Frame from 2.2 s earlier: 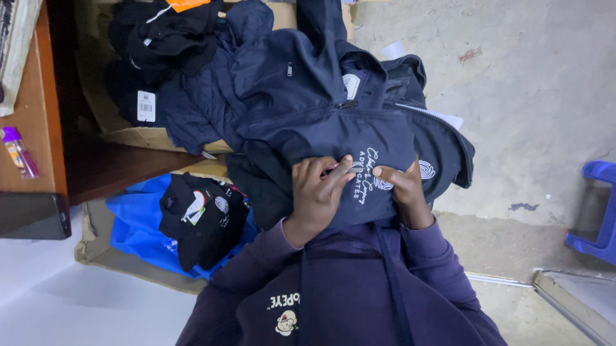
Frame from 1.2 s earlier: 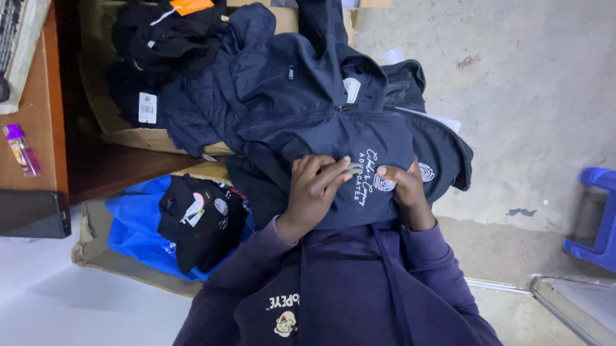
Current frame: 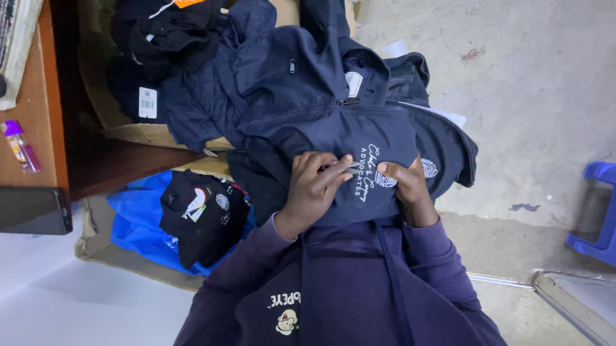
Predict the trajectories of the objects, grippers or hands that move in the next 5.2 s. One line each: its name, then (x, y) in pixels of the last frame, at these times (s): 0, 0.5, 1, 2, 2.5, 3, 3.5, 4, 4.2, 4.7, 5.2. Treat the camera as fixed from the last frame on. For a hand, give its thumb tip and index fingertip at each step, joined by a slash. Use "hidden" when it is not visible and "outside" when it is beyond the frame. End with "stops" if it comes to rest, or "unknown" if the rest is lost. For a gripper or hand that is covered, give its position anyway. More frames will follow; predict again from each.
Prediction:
pink thread snips: (346, 167) (344, 170) (342, 161) (345, 173) (345, 174) (344, 171) (342, 179) (347, 180) (347, 180) (347, 177) (342, 189)
left hand: (349, 181)/(351, 164) (351, 181)/(354, 163) (348, 174)/(352, 161) (348, 188)/(350, 171) (349, 184)/(351, 170) (348, 181)/(351, 168) (344, 191)/(347, 176) (346, 191)/(351, 178) (346, 188)/(351, 179) (346, 185)/(349, 179) (345, 200)/(345, 186)
right hand: (378, 172)/(382, 155) (380, 171)/(383, 152) (379, 171)/(381, 152) (392, 172)/(389, 151) stops

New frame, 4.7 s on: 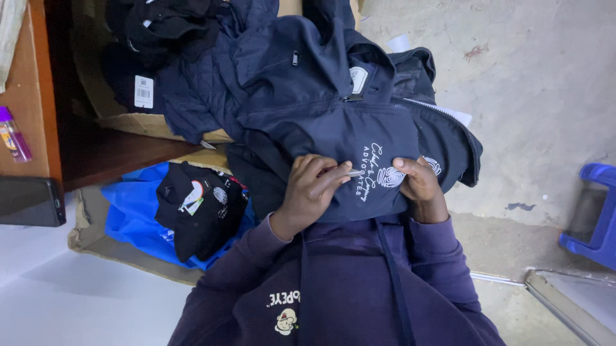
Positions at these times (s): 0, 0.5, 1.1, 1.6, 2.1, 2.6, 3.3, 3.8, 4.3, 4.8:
pink thread snips: (349, 173) (344, 185) (346, 185) (346, 181) (348, 171) (348, 182) (349, 183) (350, 181) (351, 179) (338, 191)
left hand: (348, 181)/(352, 175) (347, 196)/(347, 182) (349, 193)/(351, 181) (348, 189)/(350, 178) (354, 182)/(351, 162) (350, 195)/(352, 178) (349, 193)/(351, 178) (351, 190)/(354, 181) (351, 188)/(354, 180) (340, 202)/(341, 187)
right hand: (397, 169)/(388, 158) (397, 168)/(386, 157) (398, 159)/(390, 168) (400, 161)/(393, 174) (380, 189)/(375, 162) (387, 171)/(382, 152) (390, 172)/(382, 151) (390, 173)/(383, 152) (389, 173)/(382, 152) (392, 172)/(381, 157)

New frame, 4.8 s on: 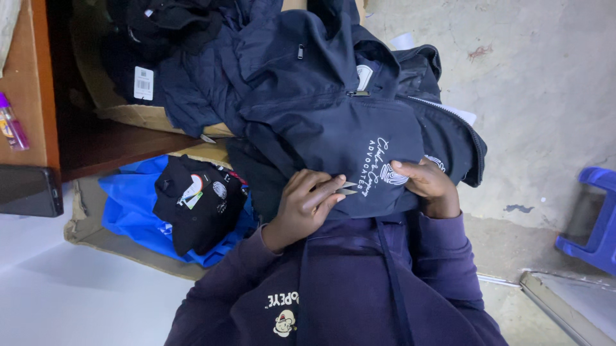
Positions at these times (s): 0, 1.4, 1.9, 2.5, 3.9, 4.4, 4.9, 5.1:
pink thread snips: (342, 188) (350, 184) (350, 183) (354, 177) (353, 175) (354, 171) stops
left hand: (344, 199)/(345, 184) (349, 193)/(352, 182) (346, 191)/(352, 181) (357, 188)/(358, 174) (353, 183)/(359, 175) (354, 183)/(358, 172) (358, 183)/(361, 168) (357, 183)/(362, 168)
right hand: (395, 172)/(384, 155) (396, 167)/(386, 155) (397, 166)/(385, 152) (384, 183)/(388, 158) stops

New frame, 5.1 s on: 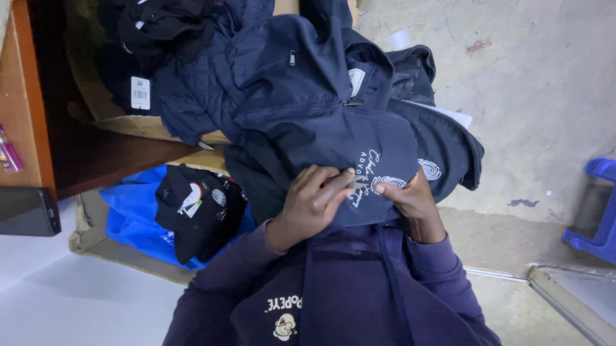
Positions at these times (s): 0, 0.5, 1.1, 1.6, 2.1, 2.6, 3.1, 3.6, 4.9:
pink thread snips: (350, 180) (349, 181) (346, 175) (345, 159) (345, 158) (345, 161) (345, 159) (343, 157) (342, 155)
left hand: (352, 193)/(355, 178) (350, 190)/(355, 178) (350, 187)/(353, 171) (352, 175)/(359, 158) (353, 176)/(362, 159) (350, 172)/(355, 157) stops

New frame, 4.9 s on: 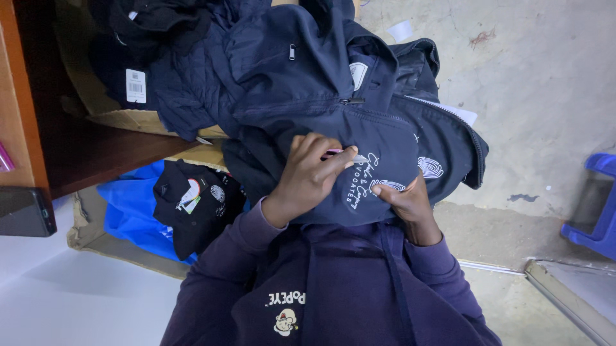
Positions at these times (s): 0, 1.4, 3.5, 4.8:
navy jacket with white embroidered logo: (330, 115) (328, 110) (315, 118) (316, 123)
pink thread snips: (344, 155) hidden outside outside
purple lighter: (4, 158) (4, 158) (178, 156) (325, 198)
left hand: (351, 168)/(360, 158) (330, 171)/(334, 155) (176, 156)/(192, 147) (330, 187)/(330, 208)
right hand: (373, 190)/(381, 167) (398, 149)/(394, 154) (369, 193)/(367, 171) (375, 185)/(368, 171)

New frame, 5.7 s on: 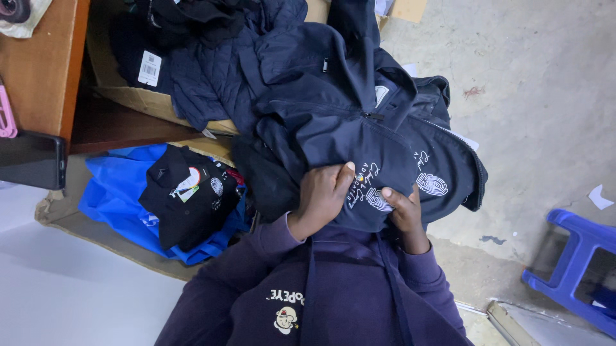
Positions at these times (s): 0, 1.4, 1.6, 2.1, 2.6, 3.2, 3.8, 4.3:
navy jacket with white embroidered logo: (345, 128) (344, 127) (343, 125) (349, 125) (355, 117) (351, 117) (349, 126) (350, 128)
purple lighter: (354, 177) hidden hidden (352, 116) (391, 225) (351, 170) (344, 182) (340, 180)
left hand: (352, 169)/(340, 193) (360, 191)/(342, 210) (372, 208)/(373, 222) (374, 146)/(370, 108) (395, 229)/(389, 213) (360, 183)/(353, 159) (350, 193)/(348, 182) (353, 188)/(346, 185)
right hand: (388, 195)/(384, 181) (399, 187)/(390, 173) (410, 185)/(399, 177) (367, 219)/(364, 188) (460, 140)/(462, 139) (436, 214)/(426, 217) (399, 246)/(391, 235) (380, 202)/(379, 192)

